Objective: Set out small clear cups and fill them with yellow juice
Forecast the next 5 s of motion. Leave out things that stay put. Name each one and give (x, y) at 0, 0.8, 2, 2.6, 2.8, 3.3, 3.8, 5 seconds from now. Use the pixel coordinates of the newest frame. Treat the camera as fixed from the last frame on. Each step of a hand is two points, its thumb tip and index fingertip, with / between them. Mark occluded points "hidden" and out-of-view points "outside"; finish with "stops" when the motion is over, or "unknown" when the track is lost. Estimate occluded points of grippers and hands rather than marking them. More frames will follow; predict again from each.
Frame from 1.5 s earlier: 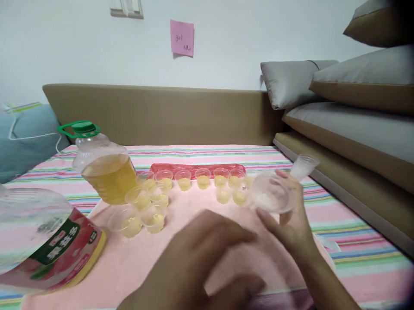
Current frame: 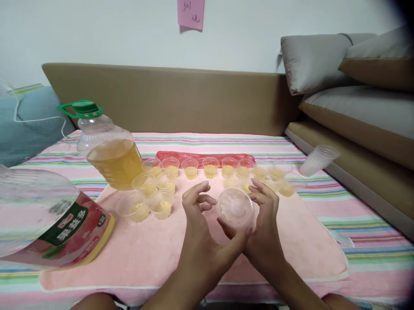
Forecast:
small clear plastic cup: (234, 208) (230, 212) (219, 209) (185, 200) (185, 195) (223, 216) stops
small clear plastic cup: (235, 211) (230, 215) (223, 214) (238, 211) (255, 201) (337, 182) (343, 184) (333, 190)
left hand: (242, 225)/(209, 187) (233, 223)/(206, 184) (228, 220)/(197, 181) (190, 208)/(135, 166) (195, 204)/(145, 166) (229, 222)/(224, 192) (227, 225)/(228, 196) (231, 222)/(229, 196)
right hand: (232, 212)/(247, 198) (220, 217)/(241, 199) (221, 223)/(232, 205) (226, 213)/(241, 197) (239, 202)/(263, 187) (313, 176)/(348, 178) (326, 176)/(358, 184) (315, 188)/(348, 192)

